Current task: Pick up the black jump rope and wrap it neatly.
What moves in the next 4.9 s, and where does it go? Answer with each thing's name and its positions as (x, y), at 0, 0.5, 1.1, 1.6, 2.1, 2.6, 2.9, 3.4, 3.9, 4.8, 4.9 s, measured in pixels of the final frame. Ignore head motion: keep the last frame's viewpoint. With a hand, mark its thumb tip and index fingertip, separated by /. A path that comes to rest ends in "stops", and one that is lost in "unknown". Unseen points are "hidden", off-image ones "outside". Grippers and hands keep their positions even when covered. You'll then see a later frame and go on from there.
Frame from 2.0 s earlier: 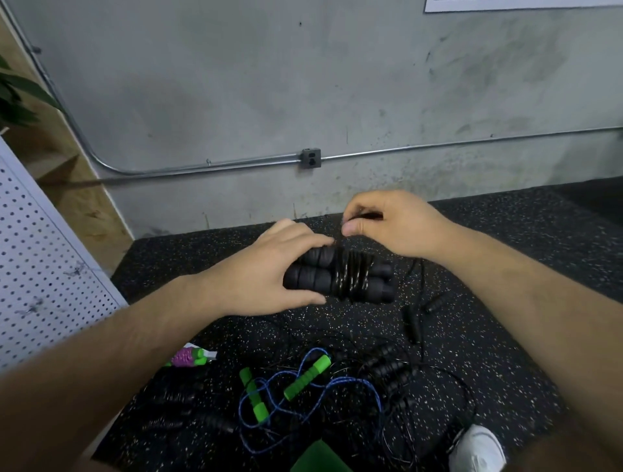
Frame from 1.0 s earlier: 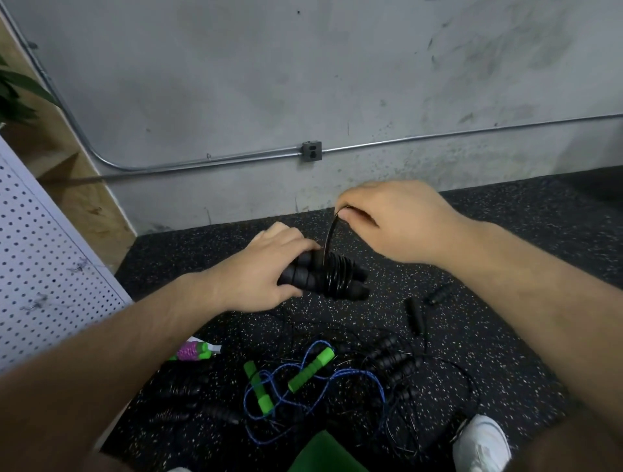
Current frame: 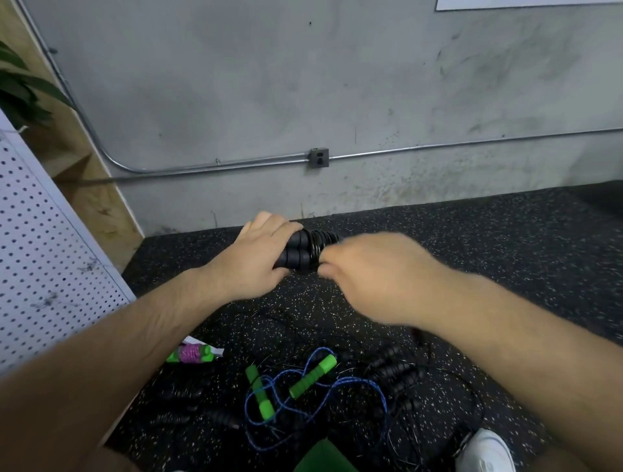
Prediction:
black jump rope: (310, 250) (355, 219) (289, 193) (288, 187) (296, 186) (300, 189) (297, 187) (285, 180) (298, 186) (328, 253) (331, 255)
left hand: (291, 271)/(303, 229) (340, 257)/(325, 186) (286, 206)/(270, 163) (278, 192)/(274, 152) (283, 193)/(282, 153) (286, 194)/(292, 159) (287, 194)/(285, 159) (276, 189)/(272, 149) (303, 201)/(290, 161) (305, 226)/(313, 216) (306, 228)/(314, 219)
right hand: (315, 261)/(330, 270) (355, 234)/(354, 247) (285, 240)/(296, 201) (327, 200)/(323, 160) (320, 231)/(313, 214) (320, 223)/(312, 211) (309, 227)/(306, 226) (309, 231)/(302, 202) (305, 221)/(305, 223) (320, 209)/(324, 213) (328, 204)/(329, 209)

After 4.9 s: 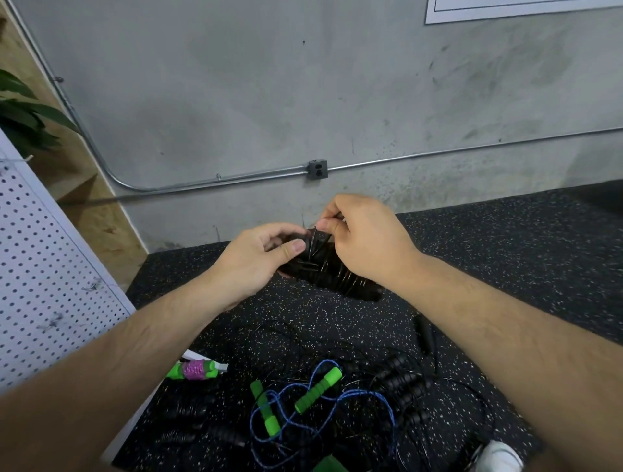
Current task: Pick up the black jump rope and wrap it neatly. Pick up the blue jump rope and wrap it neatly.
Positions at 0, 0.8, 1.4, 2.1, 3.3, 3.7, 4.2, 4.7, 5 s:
black jump rope: (327, 269) (242, 264) (189, 356) (187, 396) (184, 383) stops
blue jump rope with green handles: (301, 402) (301, 402) (301, 402) (301, 402) (309, 406) (307, 408) (307, 403) (309, 368) (302, 344)
left hand: (302, 243)/(309, 234) (233, 269)/(230, 234) (161, 364)/(164, 326) (177, 391)/(173, 368) (305, 418)/(305, 400) (295, 418)/(290, 411) (311, 412)/(306, 381) (309, 350)/(308, 345) (301, 318)/(303, 303)
right hand: (322, 219)/(323, 223) (248, 286)/(237, 234) (194, 371)/(191, 331) (186, 386)/(186, 365) (332, 412)/(325, 394) (322, 398)/(322, 395) (321, 378)/(321, 381) (322, 329)/(324, 332) (330, 306)/(325, 304)

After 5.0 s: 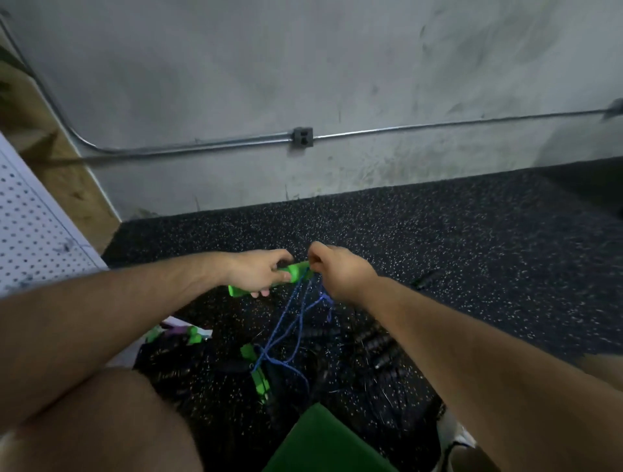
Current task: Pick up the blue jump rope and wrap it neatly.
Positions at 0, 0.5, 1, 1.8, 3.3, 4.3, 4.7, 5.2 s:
blue jump rope with green handles: (290, 304) (300, 321) (304, 317) (273, 308) (292, 290) (313, 282) (300, 294) (317, 257)
left hand: (291, 277)/(292, 264) (325, 264)/(326, 257) (326, 270)/(325, 277) (284, 170)/(299, 190) (286, 205)/(296, 217) (301, 196)/(308, 203) (297, 165)/(306, 170) (309, 223)/(312, 230)
right hand: (320, 265)/(316, 263) (321, 200)/(318, 205) (327, 189)/(322, 193) (283, 236)/(287, 220) (299, 179)/(296, 177) (300, 173)/(304, 180) (290, 228)/(297, 236) (298, 160)/(309, 181)

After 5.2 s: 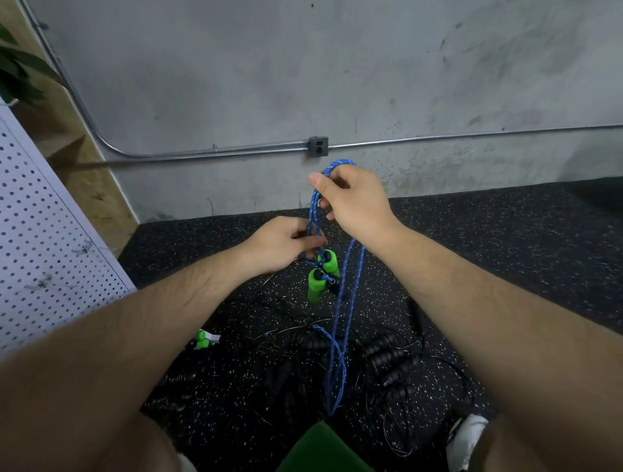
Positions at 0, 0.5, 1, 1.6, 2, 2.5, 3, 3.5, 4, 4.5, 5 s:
blue jump rope with green handles: (325, 276) (312, 284) (321, 254) (308, 272) (311, 270) (313, 230) (310, 237) (305, 243) (304, 262) (295, 256) (301, 261)
black jump rope: (334, 286) (323, 296) (350, 277) (327, 289) (329, 284) (335, 273) (338, 292) (331, 285) (333, 298) (323, 289) (332, 279)
left hand: (320, 237)/(323, 244) (308, 217)/(311, 223) (285, 199)/(293, 211) (285, 192)/(293, 203) (288, 192)/(299, 204) (283, 194)/(294, 207) (283, 189)/(298, 192) (282, 196)/(289, 149) (283, 211)/(312, 185) (278, 200)/(299, 189) (289, 204)/(305, 199)
right hand: (311, 175)/(321, 196) (310, 232)/(312, 239) (334, 201)/(334, 212) (319, 208)/(316, 221) (315, 210)/(311, 224) (328, 204)/(322, 208) (329, 199)/(325, 207) (311, 210)/(312, 221) (310, 227)/(313, 241) (310, 215)/(316, 228) (317, 207)/(316, 218)

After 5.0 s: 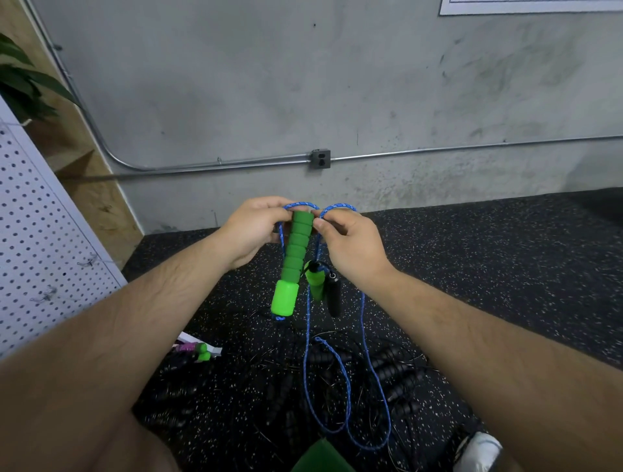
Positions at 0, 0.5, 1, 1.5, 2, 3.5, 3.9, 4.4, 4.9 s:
blue jump rope with green handles: (303, 274) (312, 282) (310, 298) (308, 285) (310, 281) (329, 279) (319, 286) (310, 255) (314, 235)
black jump rope: (333, 294) (337, 309) (322, 303) (334, 296) (353, 390) stops
left hand: (290, 218)/(306, 213) (289, 201)/(300, 217) (322, 238)/(322, 239) (311, 222)/(313, 231) (311, 202)/(321, 213) (320, 238)/(324, 241) (326, 239)/(326, 239) (297, 202)/(295, 208) (281, 241)/(284, 199)
right hand: (318, 221)/(317, 232) (323, 209)/(321, 224) (323, 204)/(320, 211) (323, 255)/(322, 251) (307, 231)/(314, 224) (316, 216)/(327, 229) (318, 214)/(325, 240) (276, 284)/(327, 232) (327, 254)/(336, 224)

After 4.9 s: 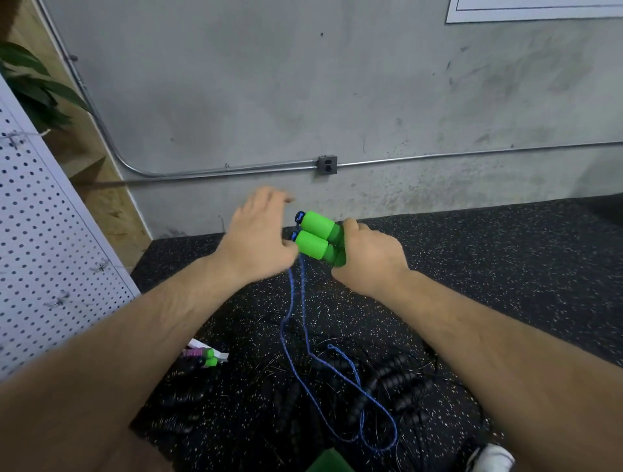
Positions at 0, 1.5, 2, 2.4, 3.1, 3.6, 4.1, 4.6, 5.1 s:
blue jump rope with green handles: (323, 242) (285, 208) (272, 247) (287, 252) (289, 258) (302, 235) (303, 257) (316, 240) (279, 213)
left hand: (291, 248)/(293, 207) (284, 226)/(296, 178) (259, 271)/(285, 231) (279, 277)/(301, 240) (278, 277)/(304, 246) (278, 257)/(309, 221) (284, 274)/(314, 241) (302, 262)/(319, 216) (269, 233)/(285, 195)
right hand: (336, 262)/(345, 231) (234, 273)/(231, 286) (313, 244)/(316, 259) (322, 243)/(332, 253) (325, 233)/(321, 236) (321, 252)/(313, 265) (331, 235)/(335, 241) (328, 228)/(324, 231) (310, 237)/(310, 259)

